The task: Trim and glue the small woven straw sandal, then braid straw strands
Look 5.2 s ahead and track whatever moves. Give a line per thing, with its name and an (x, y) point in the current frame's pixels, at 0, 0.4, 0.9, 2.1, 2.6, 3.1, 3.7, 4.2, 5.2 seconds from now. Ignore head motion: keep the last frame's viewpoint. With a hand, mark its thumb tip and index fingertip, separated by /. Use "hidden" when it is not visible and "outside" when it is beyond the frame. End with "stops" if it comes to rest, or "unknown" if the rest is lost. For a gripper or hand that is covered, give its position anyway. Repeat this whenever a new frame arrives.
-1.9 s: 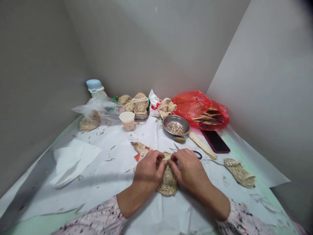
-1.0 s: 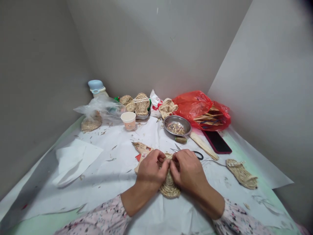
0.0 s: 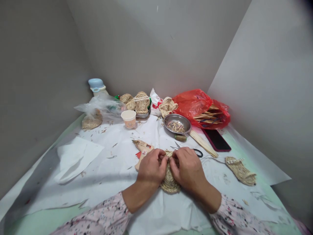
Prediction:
small woven straw sandal: (169, 175) (169, 174) (170, 173) (167, 164) stops
right hand: (174, 158)/(174, 161) (174, 158)/(173, 161) (174, 159)/(173, 161) (177, 158)/(175, 155) (181, 152)/(181, 156) (187, 136)/(188, 131) (172, 141)/(170, 142) (163, 144)/(162, 144) (180, 156)/(178, 157)

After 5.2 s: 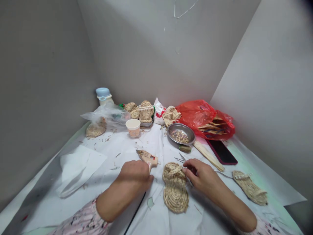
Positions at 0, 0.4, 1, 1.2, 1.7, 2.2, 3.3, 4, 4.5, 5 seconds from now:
small woven straw sandal: (175, 187) (175, 187) (175, 187) (177, 187) (175, 177) (174, 174) stops
beige hot glue gun: (148, 160) (134, 148) (117, 150) (117, 150) (120, 152) stops
wide pale corn husk: (209, 156) (209, 156) (209, 156) (209, 156) (209, 156) (202, 148) (179, 165) (178, 162) (182, 161) (172, 157)
left hand: (150, 174)/(145, 179) (133, 161)/(126, 165) (117, 160)/(109, 160) (148, 146)/(142, 140) (161, 141)/(153, 152) (162, 143)/(152, 158) (180, 153)/(176, 156) (179, 152)/(176, 153) (179, 152)/(172, 159) (179, 157)/(175, 154)
right hand: (186, 169)/(184, 170) (185, 169)/(184, 170) (186, 171)/(184, 170) (189, 178)/(182, 169) (180, 165)/(175, 158) (205, 145)/(204, 142) (176, 158)/(173, 155) (179, 157)/(181, 163) (186, 154)/(187, 164) (179, 172)/(181, 174)

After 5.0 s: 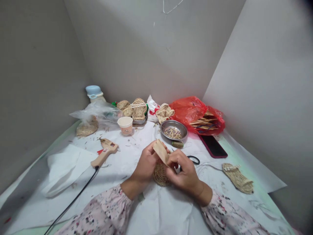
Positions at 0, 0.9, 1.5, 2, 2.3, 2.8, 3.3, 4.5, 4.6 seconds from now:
wide pale corn husk: (162, 153) (178, 118) (175, 117) (175, 118) (177, 118) (186, 105) (190, 109) (177, 111) (178, 110)
left hand: (168, 152)/(165, 149) (176, 114)/(179, 114) (174, 111)/(175, 112) (174, 111)/(175, 111) (180, 116)/(179, 115) (172, 114)/(172, 119) (176, 118)/(176, 117) (173, 112)/(171, 117) (173, 112)/(171, 116)
right hand: (169, 167)/(170, 169) (180, 111)/(177, 110) (181, 109)/(178, 109) (179, 110)/(182, 113) (181, 107)/(182, 111) (195, 94)/(193, 98) (203, 94)/(199, 96) (187, 109)/(185, 110) (187, 108)/(184, 110)

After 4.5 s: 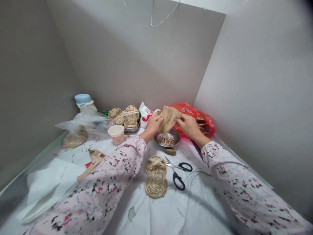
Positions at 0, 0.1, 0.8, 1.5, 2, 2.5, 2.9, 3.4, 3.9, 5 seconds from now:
wide pale corn husk: (169, 119) (170, 118) (170, 117) (162, 134) (146, 148) (135, 150) (136, 150) (137, 151) (142, 155) (146, 153)
yellowish tapered corn husk: hidden hidden hidden hidden hidden (194, 125) (200, 120) (209, 122) (186, 123) hidden
left hand: (166, 119)/(164, 124) (166, 118)/(164, 123) (176, 124)/(173, 121) (163, 123)/(169, 125) (144, 125)/(152, 133) (143, 135)/(144, 140) (144, 136)/(145, 142) (145, 137)/(146, 143) (150, 139)/(152, 144) (157, 144)/(158, 151)
right hand: (179, 116)/(177, 117) (179, 115)/(177, 116) (173, 114)/(173, 115) (178, 117)/(173, 112) (188, 128)/(186, 126) (197, 125)/(193, 123) (208, 123)/(204, 122) (204, 114)/(203, 116) (186, 118)/(186, 116) unknown

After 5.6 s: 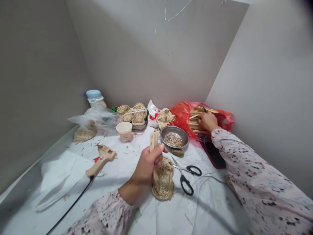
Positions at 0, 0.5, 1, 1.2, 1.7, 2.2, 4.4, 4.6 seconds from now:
wide pale corn husk: (154, 153) (154, 154) (153, 153) (152, 155) (150, 155) (151, 155) (162, 111) (162, 113)
narrow tan corn husk: hidden (199, 115) (199, 115) (184, 126) (183, 165) (183, 165) (175, 112) (176, 116)
left hand: (165, 145)/(165, 152) (165, 145)/(166, 153) (164, 143)/(166, 150) (162, 143)/(165, 145) (156, 137)/(159, 145) (161, 141)/(162, 147) (174, 112)/(171, 112) (174, 112)/(173, 111)
right hand: (199, 119)/(199, 120) (202, 117)/(202, 119) (211, 117)/(212, 124) (194, 131)/(194, 137) (181, 133)/(177, 128) unknown

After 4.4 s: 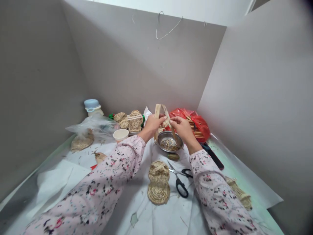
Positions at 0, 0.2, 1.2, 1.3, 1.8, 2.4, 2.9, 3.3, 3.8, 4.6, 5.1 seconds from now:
wide pale corn husk: (157, 118) (156, 119) (163, 119) (163, 118) (162, 116) (170, 116) (165, 111) (149, 103) (147, 112) (145, 115) (149, 116)
narrow tan corn husk: (168, 119) (170, 123) (172, 124) (172, 124) (174, 122) (173, 124) (174, 120) (160, 106) (165, 119) (164, 120) (162, 120)
black-handled scissors: (179, 178) (179, 178) (179, 178) (179, 178) (179, 178) (179, 178) (179, 178) (179, 178) (180, 177) (195, 158) (174, 135)
left hand: (167, 118)/(165, 118) (168, 118)/(167, 118) (175, 119)/(173, 117) (175, 118)/(172, 117) (173, 117)/(171, 115) (179, 119)/(174, 122) (176, 106)/(174, 110) (156, 94)/(157, 97) (153, 105)/(154, 108) (149, 108)/(150, 110) (153, 108)/(154, 110)
right hand: (169, 121)/(168, 121) (170, 122)/(169, 122) (173, 120)/(173, 120) (173, 120)/(174, 120) (175, 117)/(174, 115) (180, 112)/(178, 111) (174, 115)/(172, 115) (177, 126)/(175, 127) (185, 172)/(181, 165) (194, 159)/(186, 161) (178, 128)/(170, 138)

